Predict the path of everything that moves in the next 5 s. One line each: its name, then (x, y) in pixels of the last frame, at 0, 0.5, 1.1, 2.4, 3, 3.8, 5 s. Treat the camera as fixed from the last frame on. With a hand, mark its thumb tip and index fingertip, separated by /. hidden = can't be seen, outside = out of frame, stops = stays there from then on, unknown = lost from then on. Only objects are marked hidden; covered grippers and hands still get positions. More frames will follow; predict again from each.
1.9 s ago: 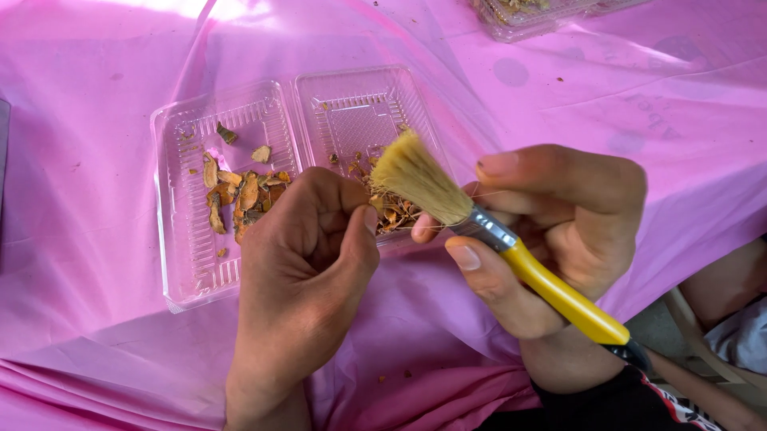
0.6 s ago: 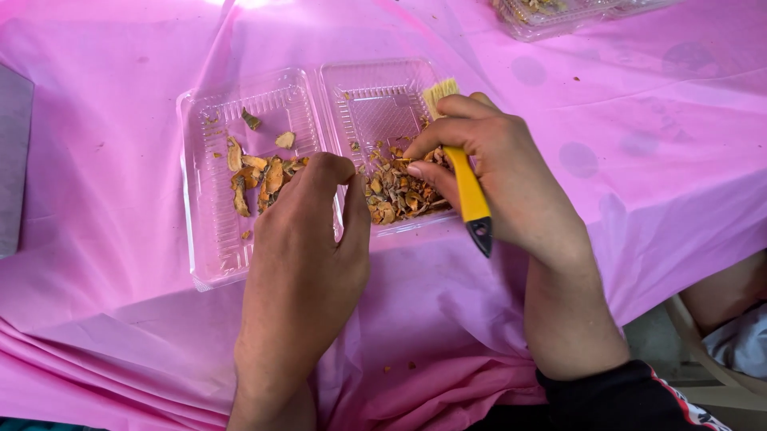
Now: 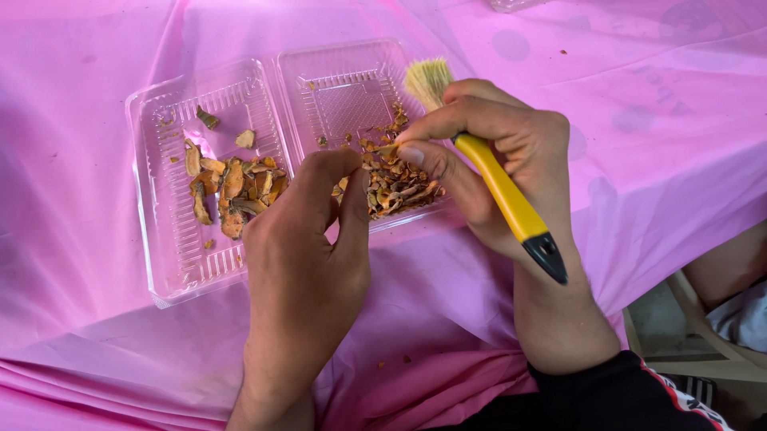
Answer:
yellow-handled paintbrush: (482, 162) (516, 204) (517, 229) (509, 256) (571, 152) (442, 145) (496, 254)
round tan dried root slice: (386, 148) (362, 182) (352, 180) (349, 191) hidden hidden hidden
left hand: (360, 181)/(362, 174) (360, 203)/(353, 217) (351, 202)/(351, 210) (350, 215)/(336, 230) (264, 198)/(235, 241) (330, 210)/(321, 235) (358, 216)/(348, 233)
right hand: (402, 143)/(401, 141) (445, 178)/(453, 112) (447, 197)/(439, 178) (448, 229)/(466, 183) (498, 100)/(505, 93) (394, 152)/(397, 153) (424, 235)/(433, 175)

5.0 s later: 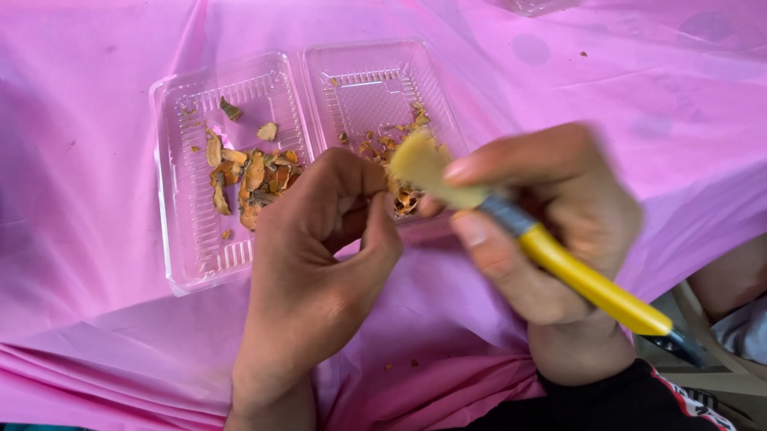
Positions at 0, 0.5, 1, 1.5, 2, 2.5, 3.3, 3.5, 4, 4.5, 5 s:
yellow-handled paintbrush: (536, 241) (483, 215) (509, 232) (529, 241) (546, 271) (561, 162) (470, 157) (495, 174) (507, 203) (499, 266) (480, 237)
oval orange dried root slice: (393, 186) (406, 200) (422, 197) (431, 224) (392, 205) hidden hidden hidden hidden hidden hidden
small brown dried root chip: hidden hidden hidden hidden hidden hidden hidden (402, 169) (381, 183) (359, 199) (396, 210)
left hand: (389, 205)/(381, 219) (392, 226)/(384, 239) (409, 212)/(405, 235) (421, 225)/(425, 234) (385, 214)/(372, 228) (276, 174)/(279, 194) (338, 195)/(343, 186) (393, 197)/(399, 189) (386, 199)/(388, 210) (369, 216)/(377, 225) (392, 218)/(385, 246)
right hand: (462, 221)/(472, 162) (416, 186)/(403, 164) (431, 198)/(436, 184) (464, 231)/(449, 202) (459, 237)/(454, 210) (499, 127)/(470, 124) (396, 150)/(407, 142) (405, 160)/(414, 153) (438, 162)/(418, 131) (422, 233)/(417, 210) (414, 224)/(406, 204)

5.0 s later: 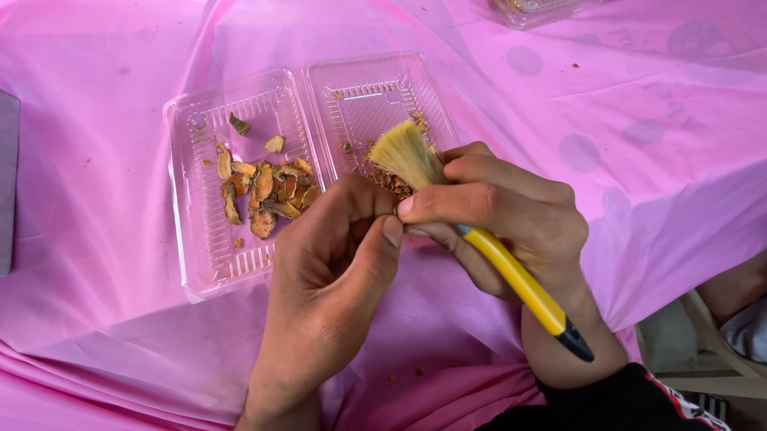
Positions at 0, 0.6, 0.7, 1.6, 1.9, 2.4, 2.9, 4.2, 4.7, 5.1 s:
yellow-handled paintbrush: (478, 239) (499, 231) (548, 257) (498, 194) (425, 196) (411, 186) (518, 185) (517, 197) (551, 261) (493, 229)
small tan dried root slice: hidden hidden hidden hidden hidden hidden (404, 161) (414, 182) (398, 185) (415, 192)
left hand: (395, 224)/(389, 250) (402, 230)/(403, 242) (389, 221)/(386, 240) (311, 195)/(311, 199) (352, 210)/(352, 225) (348, 211)/(347, 233) (393, 185)/(399, 178) (408, 202)/(405, 208) (392, 196)/(395, 210) (411, 199)/(400, 224)
right hand: (415, 228)/(407, 210) (420, 216)/(419, 186) (471, 221)/(495, 164) (452, 171)/(418, 174) (365, 202)/(367, 198) (352, 180)/(358, 194) (419, 162)/(413, 153) (426, 180)/(421, 164) (467, 233)/(484, 196) (425, 190)/(423, 177)

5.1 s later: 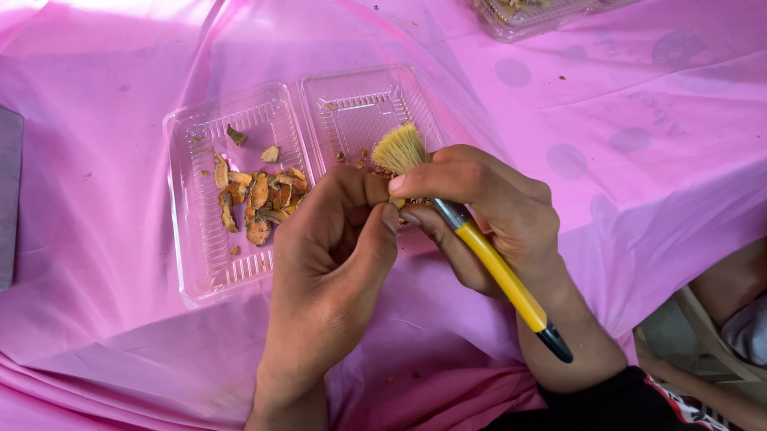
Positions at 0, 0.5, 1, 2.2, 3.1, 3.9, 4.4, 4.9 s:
yellow-handled paintbrush: (471, 236) (496, 229) (506, 264) (474, 196) (456, 203) (463, 204) (474, 220) (512, 248)
small tan dried root slice: (397, 201) (405, 196) (371, 193) hidden hidden hidden hidden hidden
left hand: (392, 208)/(383, 232) (397, 223)/(397, 229) (368, 212)/(367, 211) (443, 377)/(455, 357) (280, 205)/(222, 151) (362, 214)/(363, 213) (368, 232)/(357, 241) (373, 213)/(372, 232)
right hand: (407, 200)/(403, 187) (417, 192)/(409, 182) (425, 236)/(432, 218) (438, 172)/(408, 181) (410, 205)/(388, 197) (375, 192)/(379, 198) (409, 193)/(380, 171) (446, 230)/(474, 183)

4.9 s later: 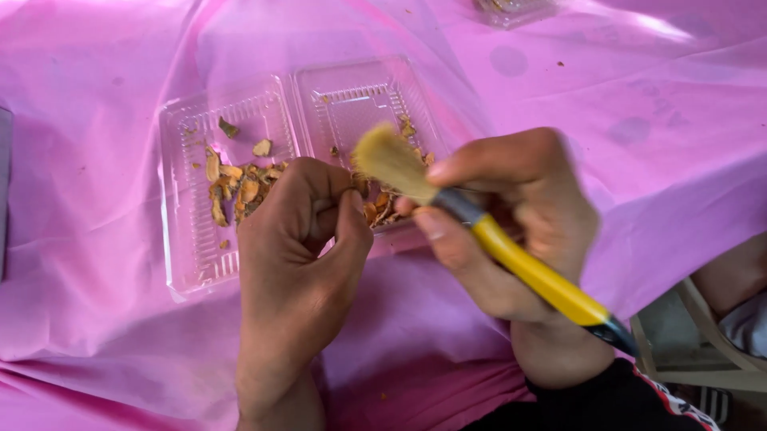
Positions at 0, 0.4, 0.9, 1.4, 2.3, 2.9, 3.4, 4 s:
yellow-handled paintbrush: (490, 233) (457, 236) (483, 216) (480, 232) (509, 269) (446, 153) (441, 157) (442, 172)
dark brown dried root piece: (360, 186) (367, 195) (400, 213) (389, 207) (359, 210) hidden hidden hidden
left hand: (355, 201)/(352, 220) (366, 206)/(366, 228) (389, 233)/(386, 246) (383, 229)/(367, 245) (359, 230)/(352, 233) (255, 201)/(259, 210) (293, 210)/(291, 217) (327, 209)/(325, 212)
right hand: (424, 216)/(451, 166) (380, 220)/(384, 199) (413, 212)/(405, 193) (396, 210)/(402, 184) (442, 248)/(444, 202) (407, 145)/(395, 150) (392, 152)/(395, 156) (389, 173)/(389, 166)

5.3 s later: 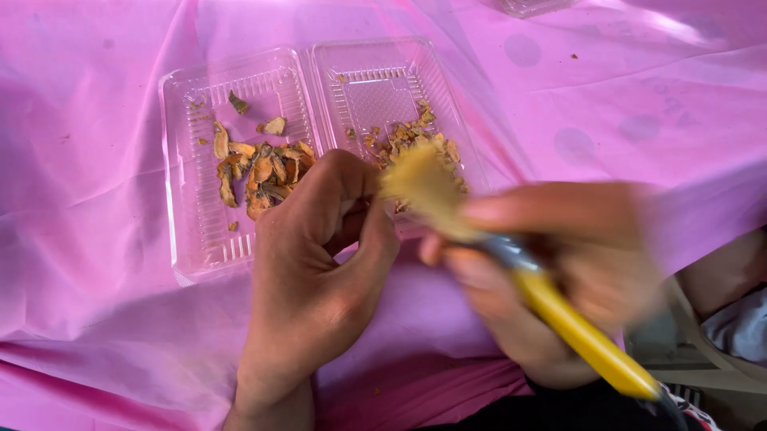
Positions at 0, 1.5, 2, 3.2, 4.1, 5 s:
yellow-handled paintbrush: (535, 287) (521, 220) (510, 229) (543, 234) (429, 149) (484, 179)
curved orange dried root slice: hidden (431, 219) (423, 224) (357, 177) hidden hidden
left hand: (381, 207)/(366, 231) (408, 234)/(419, 244) (394, 217)/(408, 231) (346, 191)/(350, 203) (308, 185)/(308, 202) (394, 187)/(398, 159)
right hand: (434, 231)/(429, 211) (443, 215)/(436, 189) (436, 216)/(427, 195) (479, 203)/(488, 169) (388, 148)/(372, 149) (418, 163)/(409, 155)

